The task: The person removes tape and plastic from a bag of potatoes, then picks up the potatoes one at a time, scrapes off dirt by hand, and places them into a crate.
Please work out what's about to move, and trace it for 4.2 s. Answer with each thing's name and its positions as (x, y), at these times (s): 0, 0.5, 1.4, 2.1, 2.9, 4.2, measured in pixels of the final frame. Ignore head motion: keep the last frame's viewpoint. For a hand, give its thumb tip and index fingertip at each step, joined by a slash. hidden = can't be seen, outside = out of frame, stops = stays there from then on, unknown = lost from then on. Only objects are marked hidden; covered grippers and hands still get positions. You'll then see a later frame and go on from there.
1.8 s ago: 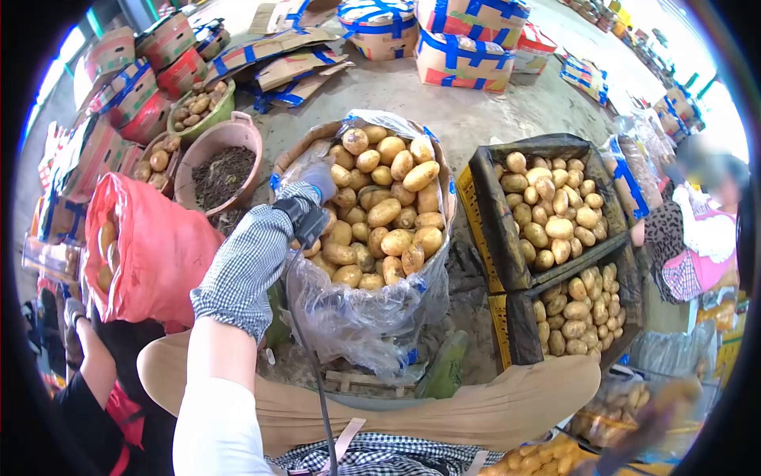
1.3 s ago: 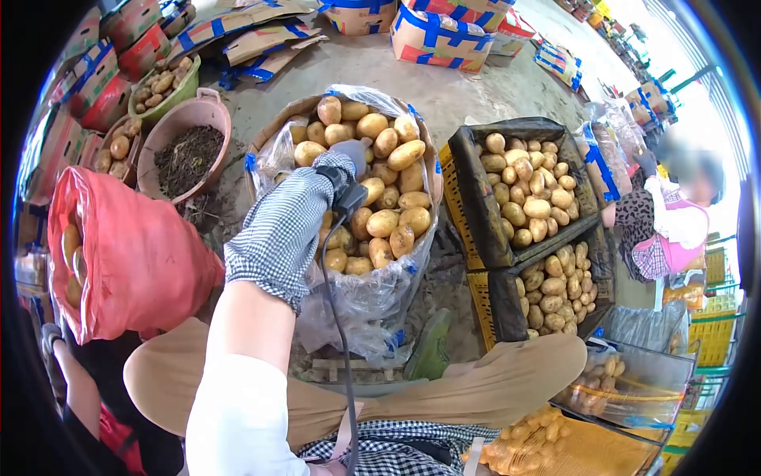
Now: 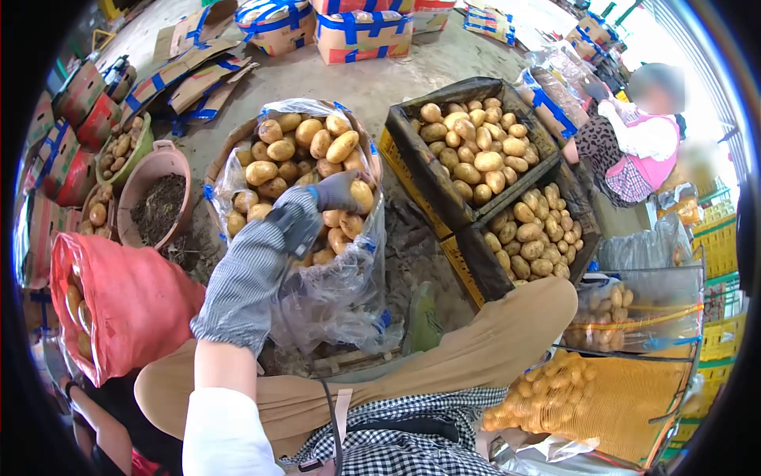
small metal scraping knife: hidden hidden (494, 192) hidden hidden (462, 238)
round pale potato: (360, 196) (381, 225) (519, 129) (491, 161) stops
small oblong speckled potato: hidden hidden (351, 223) (411, 231) hidden hidden
left hand: (363, 214)/(367, 184) (386, 271)/(381, 199) (349, 237)/(343, 203) (402, 248)/(399, 221) (338, 228)/(324, 209) (400, 231)/(393, 205)

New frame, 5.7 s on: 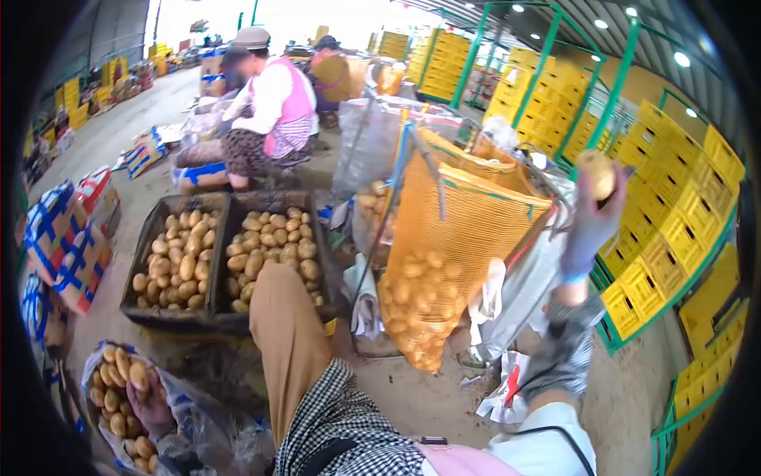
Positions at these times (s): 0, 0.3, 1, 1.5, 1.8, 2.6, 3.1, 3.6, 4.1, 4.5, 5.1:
small metal scraping knife: hidden hidden (154, 401) hidden hidden hidden hidden (137, 308) hidden hidden hidden
oblong golden potato: (139, 376) (140, 364) (136, 407) (157, 387) (163, 387) (312, 170) hidden hidden hidden hidden hidden
oval tan potato: hidden hidden hidden hidden hidden hidden (150, 368) (137, 375) (159, 384) hidden hidden
left hand: (131, 377)/(127, 361) (128, 378)/(133, 361) (142, 411)/(128, 407) (167, 397)/(152, 393) (168, 397)/(158, 392) (168, 391)/(163, 386) (163, 377)/(145, 358) (159, 393)/(123, 358) (171, 399)/(146, 385) (155, 408)/(137, 404) (144, 383)/(155, 372)
right hand: (588, 172)/(608, 161) (563, 148)/(566, 127) (172, 400)/(153, 397) (151, 368)/(154, 380) (158, 369)/(163, 380) (329, 171)/(333, 156) (590, 135)/(595, 136) (159, 344)/(145, 321) (167, 389)/(152, 370) (206, 262)/(195, 271) (161, 356)/(161, 352)

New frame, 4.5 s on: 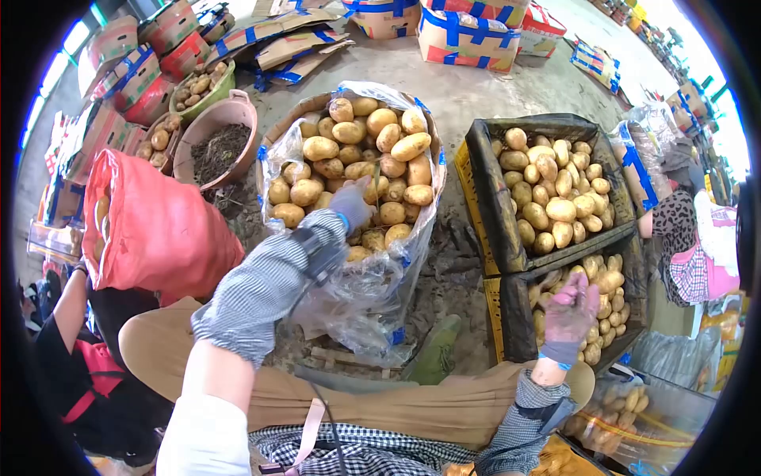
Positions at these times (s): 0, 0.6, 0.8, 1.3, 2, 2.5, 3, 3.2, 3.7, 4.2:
small metal scraping knife: hidden hidden hidden hidden (507, 259) (469, 269) (425, 282) (493, 257) (513, 287) (530, 313)
long dirt-marked potato: hidden (427, 249) (442, 276) (455, 276) (457, 273) (432, 272) (427, 277) (426, 274) (443, 289) (558, 273)
left hand: (368, 206)/(362, 176) (410, 235)/(431, 238) (440, 302)/(451, 252) (419, 257)/(425, 261) (426, 271)/(428, 249) (415, 264)/(427, 266) (408, 267)/(416, 268) (404, 264)/(418, 265) (433, 287)/(435, 271) (392, 216)/(383, 197)
right hand: (595, 286)/(583, 269) (467, 264)/(466, 243) (462, 271)/(453, 258) (488, 271)/(456, 270) (461, 305)/(486, 261) (464, 290)/(477, 252) (435, 302)/(437, 272) (484, 280)/(482, 255) (452, 295)/(451, 272) (581, 276)/(561, 264)

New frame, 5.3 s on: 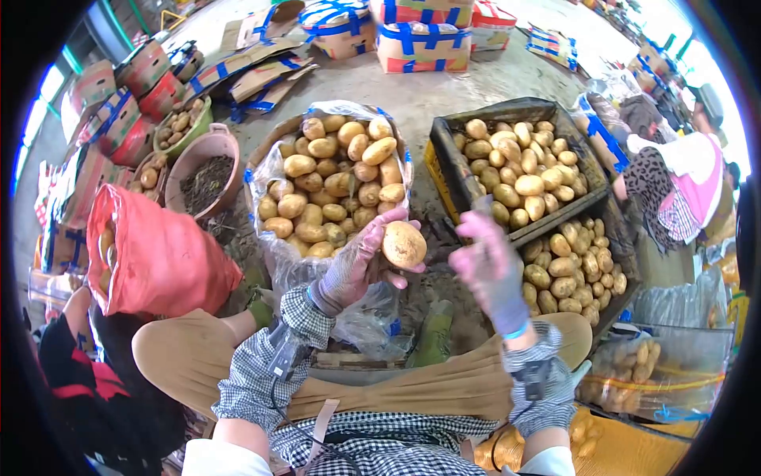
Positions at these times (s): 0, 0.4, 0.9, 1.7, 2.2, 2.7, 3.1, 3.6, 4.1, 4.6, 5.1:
small metal scraping knife: (482, 212) (474, 217) (480, 264) hidden hidden hidden hidden hidden hidden (433, 178) (440, 182)
round potato with root stub: (403, 244) (464, 233) (482, 227) (462, 245) (482, 235) (694, 301) hidden hidden hidden hidden hidden
long yellow potato: (379, 151) (379, 151) (384, 155) (441, 239) (448, 245) (682, 271) hidden hidden hidden hidden hidden
large smooth yellow potato: hidden hidden hidden hidden hidden hidden hidden hidden hidden (353, 132) (386, 181)
left hand: (381, 228)/(404, 213) (382, 194)/(374, 176) (387, 151)/(383, 145) (444, 270)/(441, 215) (437, 282)/(461, 252) (388, 254)/(384, 214) (393, 241)/(391, 206) (410, 246)/(404, 215) (350, 214)/(343, 201) (356, 141)/(358, 121) (384, 201)/(382, 155)
right hand: (463, 256)/(474, 221) (456, 245)/(465, 220) (490, 225)/(478, 220) (486, 235)/(448, 234) (508, 230)/(467, 221) (705, 322)/(697, 272) unknown

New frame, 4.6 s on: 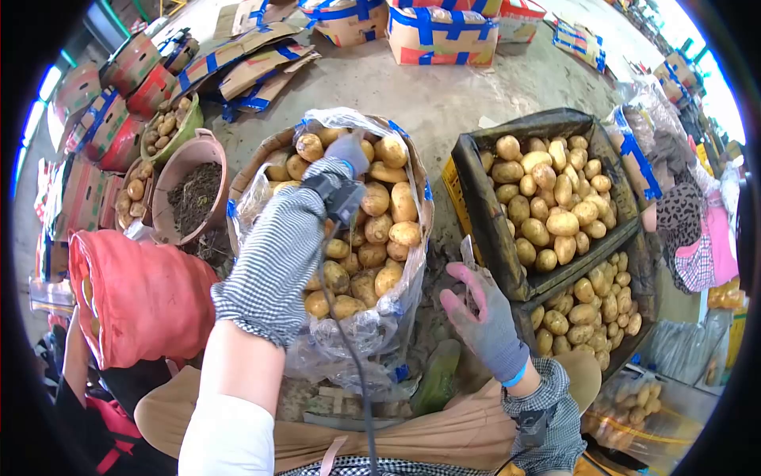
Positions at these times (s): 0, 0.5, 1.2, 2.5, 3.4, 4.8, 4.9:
small metal scraping knife: (468, 253) (479, 269) (496, 295) (522, 263) (489, 261) (441, 257) (442, 260)
large smooth yellow potato: (360, 152) (409, 290) (444, 327) hidden hidden hidden hidden
left hand: (364, 165)/(367, 137) (405, 328)/(404, 240) (427, 366)/(418, 282) (308, 182)/(312, 176) (277, 155)/(283, 147) (394, 226)/(401, 256) (399, 246)/(413, 263)
right hand: (444, 300)/(454, 270) (435, 330)/(416, 296) (444, 365)/(474, 298) (537, 244)/(518, 234) (501, 242)/(483, 233) (426, 295)/(428, 262) (426, 302)/(423, 267)

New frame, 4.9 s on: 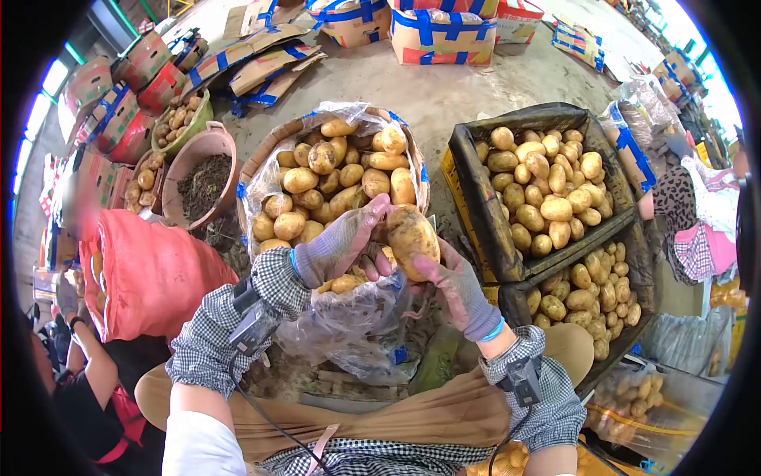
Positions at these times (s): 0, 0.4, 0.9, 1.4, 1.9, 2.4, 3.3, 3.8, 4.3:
small metal scraping knife: (433, 226) (417, 238) (414, 230) (423, 234) (452, 236) (433, 249) (410, 289) (395, 306) (381, 320)
large blemished brown potato: (413, 242) (316, 218) hidden hidden hidden hidden hidden hidden hidden
large muddy potato: hidden hidden hidden hidden hidden (387, 250) (390, 291) stops
left hand: (391, 204)/(406, 227) (300, 200)/(310, 206) (174, 148)/(182, 153) (285, 183)/(293, 184) (379, 193)/(386, 175) (355, 231)/(393, 226) (361, 290)/(384, 276) (390, 308)/(395, 283) (362, 297)/(390, 281)
right hand: (417, 262)/(417, 236) (416, 261)/(410, 242) (414, 237)/(411, 229) (418, 257)/(416, 243) (437, 269)/(437, 247) (435, 271)/(443, 230) (414, 310)/(413, 279) (407, 322)/(400, 295) (410, 334)/(386, 313)

